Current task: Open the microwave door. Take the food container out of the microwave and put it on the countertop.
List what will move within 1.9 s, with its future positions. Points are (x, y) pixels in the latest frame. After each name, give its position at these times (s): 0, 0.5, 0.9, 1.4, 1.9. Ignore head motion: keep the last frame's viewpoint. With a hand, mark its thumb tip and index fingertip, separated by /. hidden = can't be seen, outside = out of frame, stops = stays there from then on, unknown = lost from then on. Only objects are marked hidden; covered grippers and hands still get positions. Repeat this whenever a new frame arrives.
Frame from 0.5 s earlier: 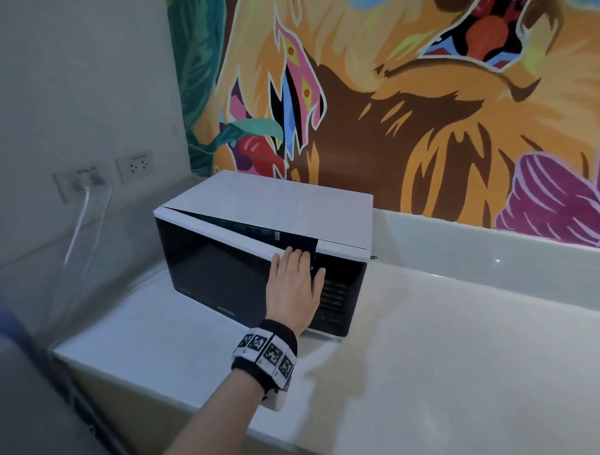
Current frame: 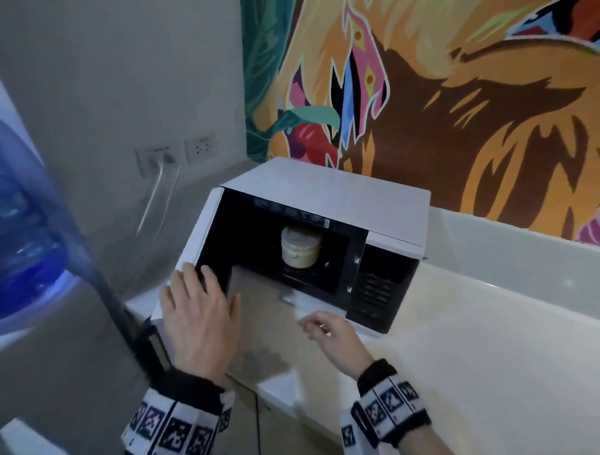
black microwave door with white trim: (202, 263) (164, 268) stops
clear lidded food container: (301, 247) (301, 247) (300, 250) (294, 252) (394, 378)
left hand: (233, 305)/(201, 283) (278, 256)/(272, 241) (292, 229)/(285, 233) (288, 240)/(283, 245) (386, 372)/(379, 358)
right hand: (307, 325)/(295, 328) (317, 264)/(314, 262) (311, 235)/(317, 242) (305, 245)/(321, 254) (414, 390)/(406, 385)

